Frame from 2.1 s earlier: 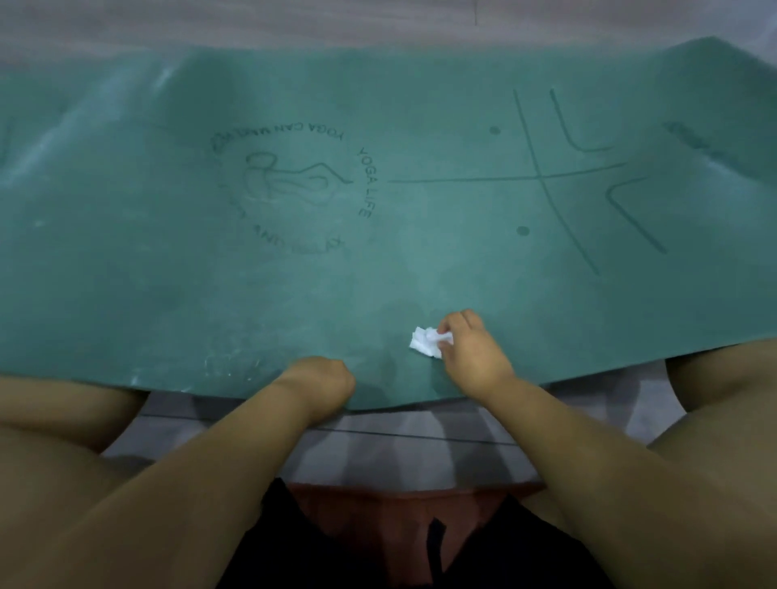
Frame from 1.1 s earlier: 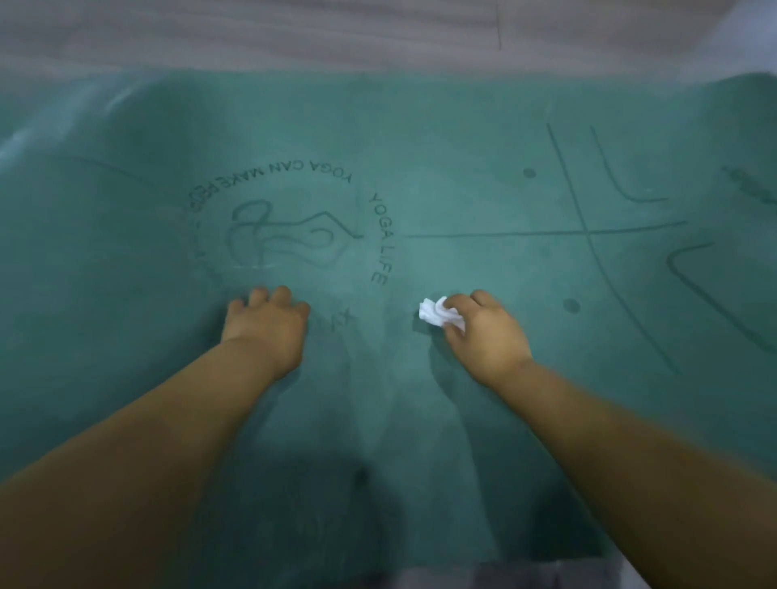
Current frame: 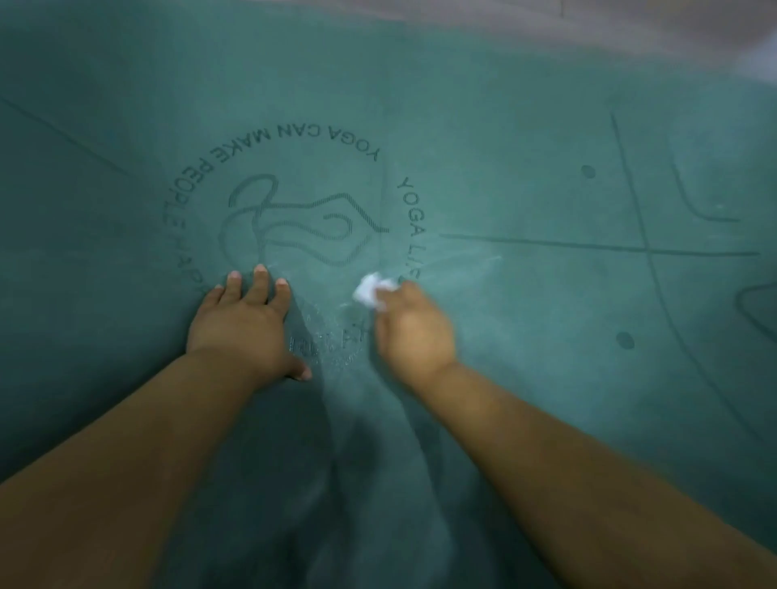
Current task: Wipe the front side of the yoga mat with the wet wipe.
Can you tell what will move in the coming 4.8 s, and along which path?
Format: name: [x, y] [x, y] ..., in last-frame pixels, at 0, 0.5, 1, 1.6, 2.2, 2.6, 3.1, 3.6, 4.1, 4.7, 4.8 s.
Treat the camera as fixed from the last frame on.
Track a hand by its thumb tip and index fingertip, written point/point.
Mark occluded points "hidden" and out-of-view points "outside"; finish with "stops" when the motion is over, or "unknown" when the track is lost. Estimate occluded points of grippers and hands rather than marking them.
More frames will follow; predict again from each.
white wet wipe: [373, 290] [358, 343] [369, 369] [384, 446] [337, 549] [455, 504] [478, 540] [560, 550] [607, 563] [621, 544] [617, 524]
left hand: [317, 365]/[285, 267] [315, 365]/[285, 268] [314, 366]/[284, 269] [294, 505]/[299, 383] [299, 497]/[302, 386] [297, 499]/[308, 395] [294, 584]/[315, 454] [323, 581]/[338, 458] [393, 529]/[380, 449] [411, 501]/[405, 452] [409, 487]/[403, 451]
right hand: [387, 307]/[372, 293] [373, 362]/[362, 351] [381, 389]/[369, 373] [386, 481]/[377, 449] [359, 575]/[344, 538] [451, 537]/[447, 504] [484, 580]/[481, 542] [590, 581]/[584, 560] outside/[635, 575] [655, 586]/[651, 564] [630, 570]/[632, 546]

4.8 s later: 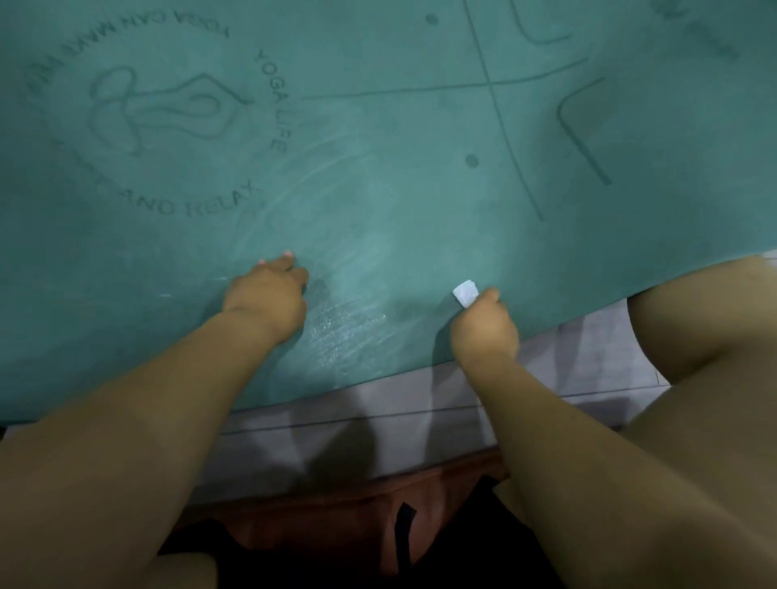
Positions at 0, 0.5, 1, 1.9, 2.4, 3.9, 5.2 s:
white wet wipe: [466, 293] [456, 236] [454, 199] [325, 206] [334, 152] [418, 125] [452, 238]
left hand: [304, 297]/[300, 279] [292, 258]/[290, 240] [289, 223]/[289, 223] [278, 183]/[266, 182] [268, 163]/[261, 157] [356, 168]/[339, 158] [364, 270]/[350, 233]
right hand: [474, 318]/[479, 306] [469, 250]/[467, 243] [471, 198]/[471, 203] [345, 207]/[339, 207] [351, 158]/[336, 151] [429, 138]/[423, 114] [466, 253]/[467, 235]

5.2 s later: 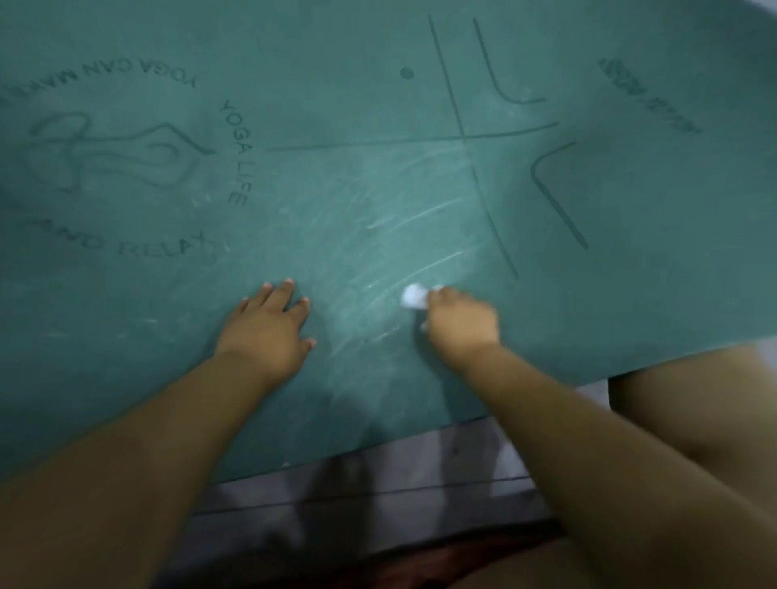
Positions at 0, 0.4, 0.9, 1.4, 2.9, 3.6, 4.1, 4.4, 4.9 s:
green yoga mat: [316, 188] [316, 188] [316, 188] [316, 188] [244, 153] [137, 92] outside outside [73, 153]
white wet wipe: [416, 296] [358, 369] [405, 375] [445, 391] [457, 312] [529, 224] [281, 291] [345, 393] [361, 386]
left hand: [317, 333]/[307, 290] [317, 357]/[304, 306] [316, 379]/[304, 331] [314, 386]/[301, 342] [257, 356]/[316, 326] outside/[165, 231] outside [171, 501]/[201, 417] [185, 407]/[201, 387]
right hand: [431, 314]/[433, 294] [370, 401]/[373, 367] [411, 400]/[420, 364] [447, 413]/[455, 394] [467, 347]/[440, 304] [544, 305]/[513, 270] [314, 341]/[270, 297] [341, 437]/[327, 367] [367, 430]/[363, 371]

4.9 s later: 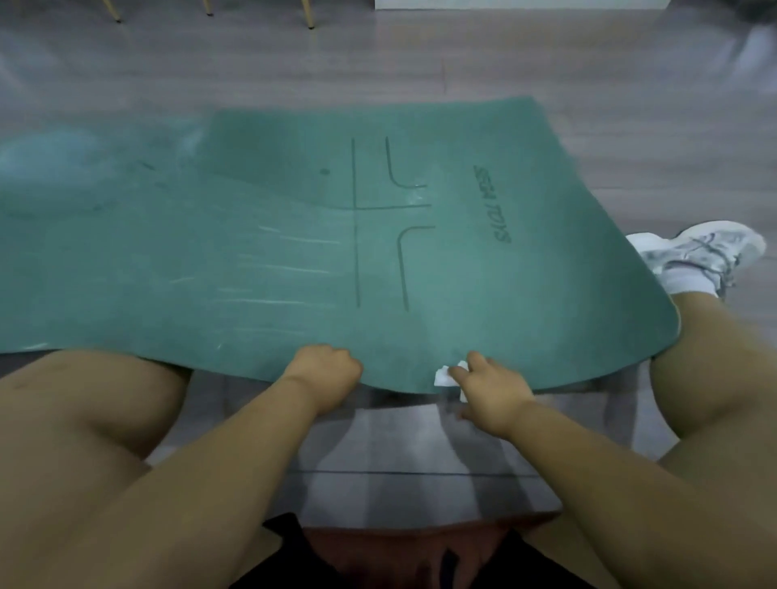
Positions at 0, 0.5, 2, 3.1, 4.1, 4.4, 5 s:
green yoga mat: [285, 231] [302, 257] [321, 266] stops
white wet wipe: [449, 375] [473, 399] [350, 246] [430, 238] [403, 290] [376, 326] [330, 383]
left hand: [341, 368]/[346, 363] [372, 406]/[385, 405] [332, 313]/[311, 266] [331, 313]/[311, 268] [326, 327]/[317, 291] [314, 365]/[315, 327] [318, 369]/[317, 316]
right hand: [455, 407]/[449, 366] [485, 400]/[466, 389] [364, 247]/[354, 238] [443, 246]/[442, 245] [421, 299]/[416, 294] [384, 351]/[376, 330] [353, 379]/[347, 375]

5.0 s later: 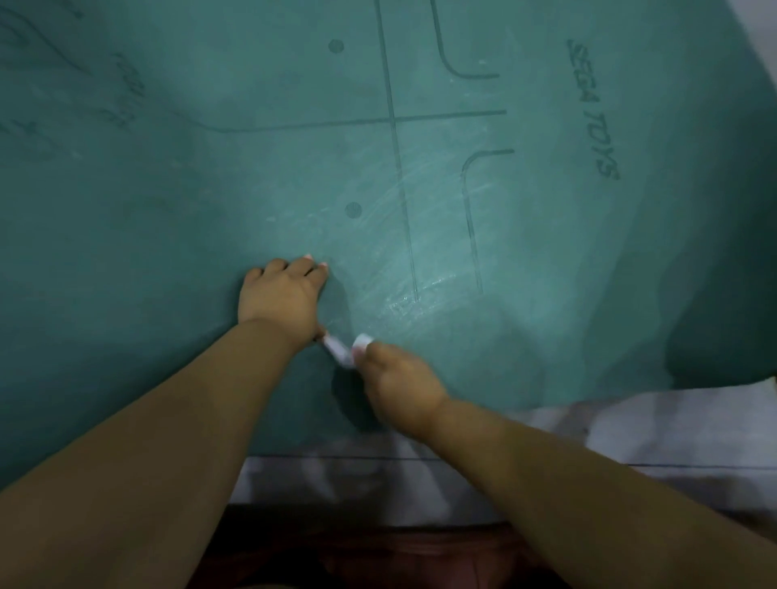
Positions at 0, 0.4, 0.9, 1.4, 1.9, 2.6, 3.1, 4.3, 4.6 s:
green yoga mat: [316, 170] [316, 170] [316, 170] [316, 170] [316, 170] [316, 170] [316, 170] [291, 166] [320, 165]
white wet wipe: [346, 351] [521, 274] [488, 301] [429, 380] [417, 418] [550, 356] [580, 354] [516, 413] [542, 324]
left hand: [330, 332]/[325, 257] [333, 336]/[324, 270] [309, 390]/[328, 310] [314, 390]/[327, 304] [319, 387]/[329, 308] [419, 381]/[385, 321] [481, 405]/[491, 350] [406, 452]/[410, 417] [396, 359]/[393, 335]
right hand: [378, 348]/[367, 338] [527, 308]/[522, 300] [512, 318]/[501, 300] [466, 392]/[451, 371] [471, 455]/[447, 417] [587, 370]/[579, 357] [574, 413]/[564, 339] [524, 436]/[502, 402] [542, 337]/[527, 314]

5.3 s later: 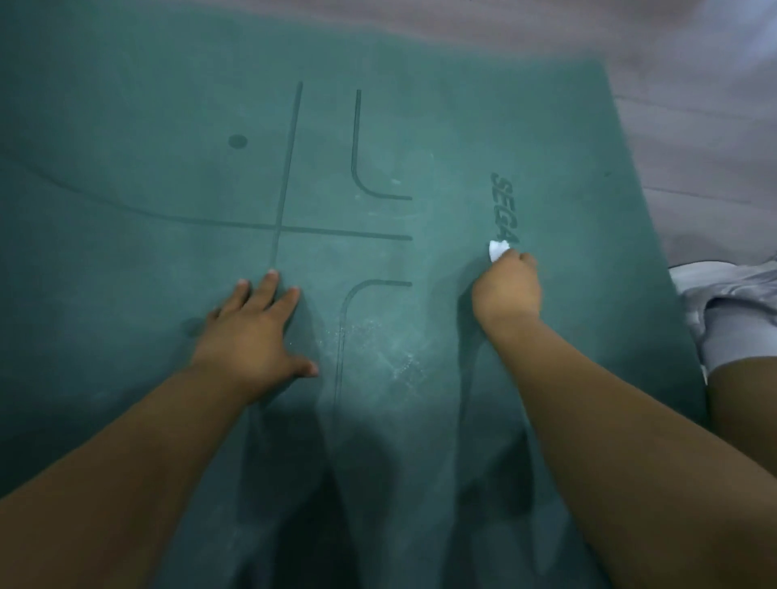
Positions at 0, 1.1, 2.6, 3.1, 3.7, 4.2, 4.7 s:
white wet wipe: [499, 250] [346, 280] [358, 411] [361, 451] [406, 479] outside outside
left hand: [324, 365]/[294, 278] [328, 363]/[298, 275] [292, 459]/[290, 365] [288, 467]/[291, 379] [275, 481]/[284, 407] [247, 577]/[268, 466] [250, 566]/[274, 461]
right hand: [502, 276]/[501, 261] [358, 294]/[354, 284] [384, 438]/[367, 408] [370, 453]/[374, 449] [384, 501]/[405, 502] outside outside

